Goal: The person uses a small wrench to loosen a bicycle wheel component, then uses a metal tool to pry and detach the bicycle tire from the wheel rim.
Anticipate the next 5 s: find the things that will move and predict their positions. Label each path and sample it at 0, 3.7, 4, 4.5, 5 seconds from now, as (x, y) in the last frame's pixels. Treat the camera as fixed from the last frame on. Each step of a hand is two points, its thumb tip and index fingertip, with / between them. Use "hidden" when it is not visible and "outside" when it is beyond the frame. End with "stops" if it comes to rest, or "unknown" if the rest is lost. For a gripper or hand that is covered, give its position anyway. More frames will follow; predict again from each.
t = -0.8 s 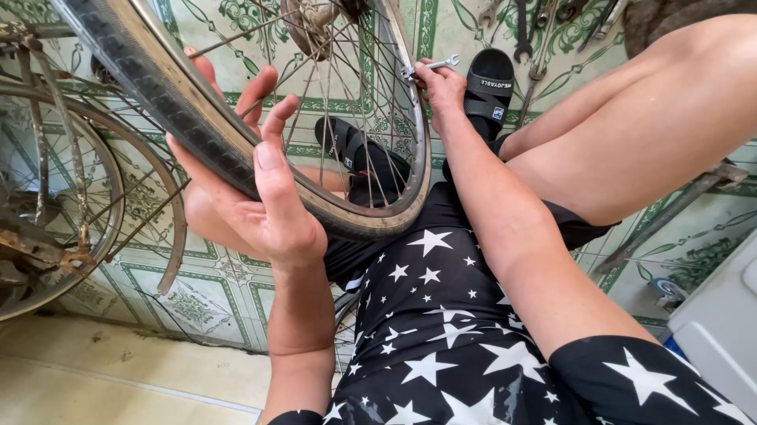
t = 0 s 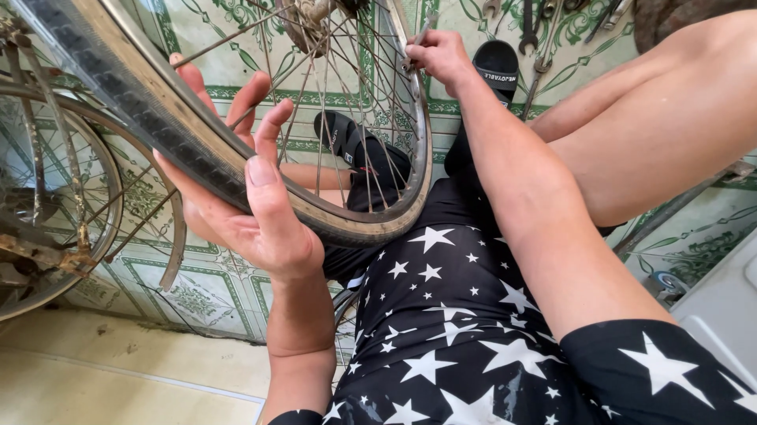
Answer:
bicycle wheel with worn tire: (278, 71) outside outside outside outside
small silver wrench: (421, 38) hidden outside hidden hidden
left hand: (258, 161)/(158, 112) outside outside outside outside
right hand: (409, 51)/(408, 47) outside outside outside outside

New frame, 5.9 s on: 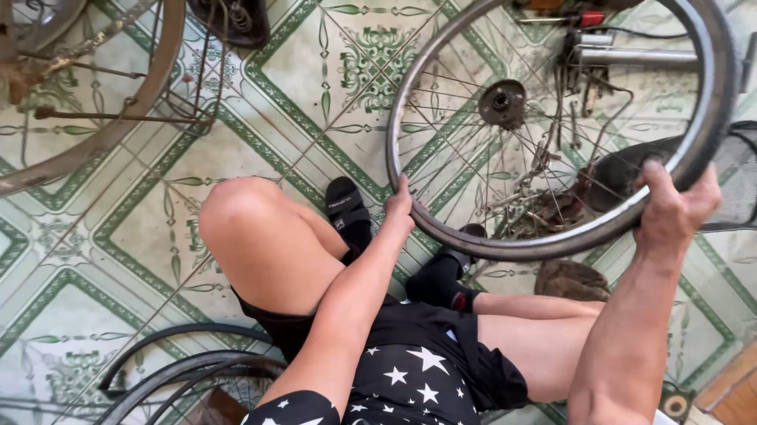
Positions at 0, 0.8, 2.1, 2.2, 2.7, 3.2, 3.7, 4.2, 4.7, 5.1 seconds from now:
bicycle wheel with worn tire: (550, 112) (473, 85) (437, 97) (433, 97) (434, 103) (433, 99) (445, 96) (443, 92) (430, 87) (411, 98)
left hand: (403, 174)/(409, 190) (392, 184)/(389, 179) (399, 187)/(401, 186) (400, 186)/(399, 183) (412, 190)/(412, 186) (412, 188)/(413, 185) (420, 192)/(422, 188) (410, 181)/(410, 180) (399, 187)/(397, 183) (398, 193)/(398, 188)
right hand: (649, 170)/(662, 165) (571, 113)/(578, 110) (480, 192)/(478, 198) (469, 193)/(464, 196) (451, 189)/(447, 191) (452, 191)/(448, 191) (476, 191)/(468, 193) (475, 190)/(471, 195) (443, 211)/(452, 212) (531, 195)/(532, 194)

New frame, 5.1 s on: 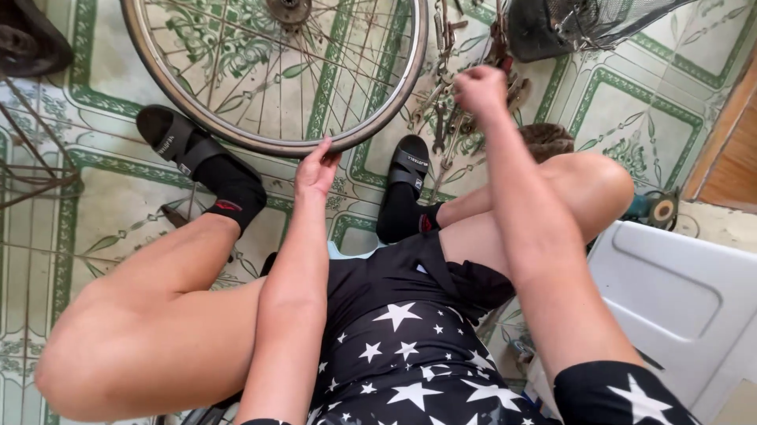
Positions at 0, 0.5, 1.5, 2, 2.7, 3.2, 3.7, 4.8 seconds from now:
bicycle wheel with worn tire: (282, 29) (262, 20) (282, 2) (278, 1) (296, 22) (307, 33) (323, 94) (329, 102)
thin dark metal tire lever: hidden hidden (453, 99) (422, 104) (393, 123) (379, 143) (370, 142) (375, 126)
left hand: (325, 143)/(324, 137) (315, 141)/(315, 133) (323, 126)/(321, 117) (336, 137)/(335, 132) (320, 125)/(325, 122) (327, 134)/(327, 125) (341, 117)/(336, 106) (340, 114)/(334, 101)
right hand: (456, 81)/(457, 79) (473, 115)/(473, 116) (453, 117)/(451, 122) (420, 126)/(416, 124) (398, 150)/(398, 151) (389, 164)/(385, 164) (384, 167)/(381, 166) (389, 127)/(376, 124)

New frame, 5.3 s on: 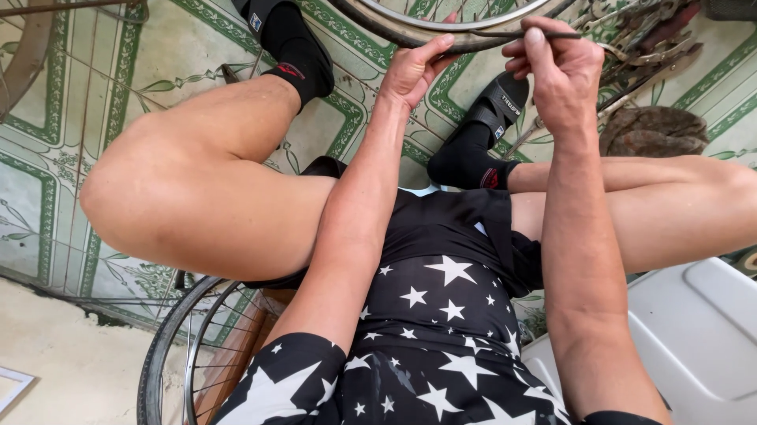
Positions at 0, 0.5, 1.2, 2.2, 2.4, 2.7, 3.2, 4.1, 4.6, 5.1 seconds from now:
bicycle wheel with worn tire: (444, 14) (434, 7) outside outside outside outside (447, 5) (447, 12) (432, 12) outside
thin dark metal tire lever: (520, 34) (486, 6) outside (519, 38) (531, 35) (550, 32) (562, 28) (530, 12) outside outside
left hand: (446, 40)/(449, 22) (441, 41)/(446, 26) (433, 22)/(444, 21) (441, 37)/(448, 27) (453, 37)/(461, 21) (465, 34)/(475, 15) (465, 34)/(474, 10) (465, 35)/(473, 10) (460, 38)/(469, 23) (444, 36)/(454, 30)
right hand: (532, 32)/(521, 23) outside outside (550, 47)/(537, 48) (580, 47)/(562, 47) (602, 42)/(583, 42) (599, 32)/(583, 27) (552, 4)/(541, 12) unknown

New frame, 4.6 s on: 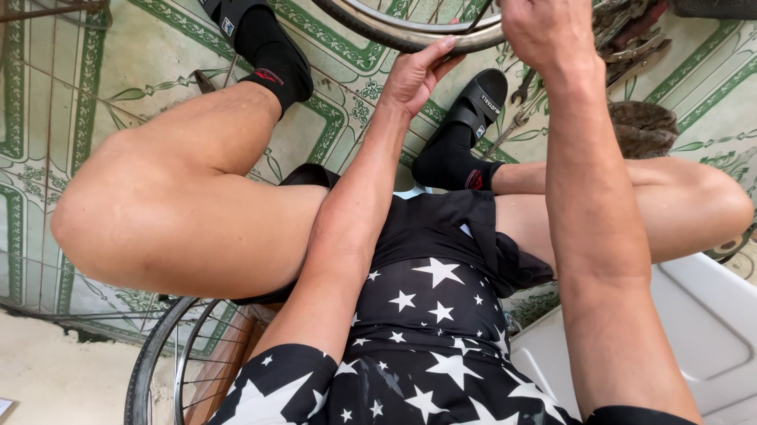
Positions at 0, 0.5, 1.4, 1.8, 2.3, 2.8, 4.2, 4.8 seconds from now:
bicycle wheel with worn tire: (420, 14) outside outside outside outside outside outside outside
long metal tire lever: hidden hidden hidden hidden hidden hidden (666, 22) (593, 68)
left hand: (449, 42)/(457, 25) (432, 38)/(442, 31) (430, 37)/(441, 36) (426, 40)/(436, 42) (399, 35)/(411, 39) (378, 27)/(391, 30) (376, 23)/(381, 21) (388, 30)/(393, 31)

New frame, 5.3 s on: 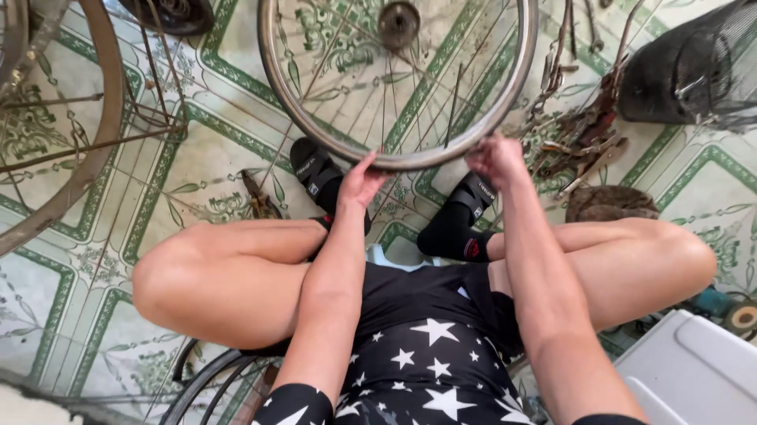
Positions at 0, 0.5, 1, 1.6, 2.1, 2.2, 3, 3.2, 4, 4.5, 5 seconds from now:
bicycle wheel with worn tire: (397, 38) (375, 75) (381, 92) (389, 103) (387, 109) (388, 110) (375, 113) (378, 107) (377, 44) (377, 26) (366, 42)
long metal tire lever: (503, 144) (512, 153) (482, 169) (463, 162) (455, 159) (459, 152) (413, 121) (419, 120) (462, 66) (480, 153) (478, 180)
left hand: (372, 152)/(382, 148) (396, 147)/(398, 139) (408, 130)/(410, 119) (409, 123)/(409, 109) (407, 126)/(407, 110) (407, 128)/(406, 113) (394, 144)/(396, 134) (393, 142)/(401, 138) (397, 149)/(401, 146) (372, 148)/(376, 145) (371, 158)/(375, 152)
right hand: (484, 139)/(479, 138) (497, 143)/(487, 146) (467, 159)/(462, 148) (449, 152)/(448, 138) (440, 149)/(441, 138) (444, 141)/(444, 135) (417, 95)/(421, 102) (420, 86)/(425, 94) (459, 86)/(451, 99) (478, 146)/(474, 154) (474, 173)/(470, 169)

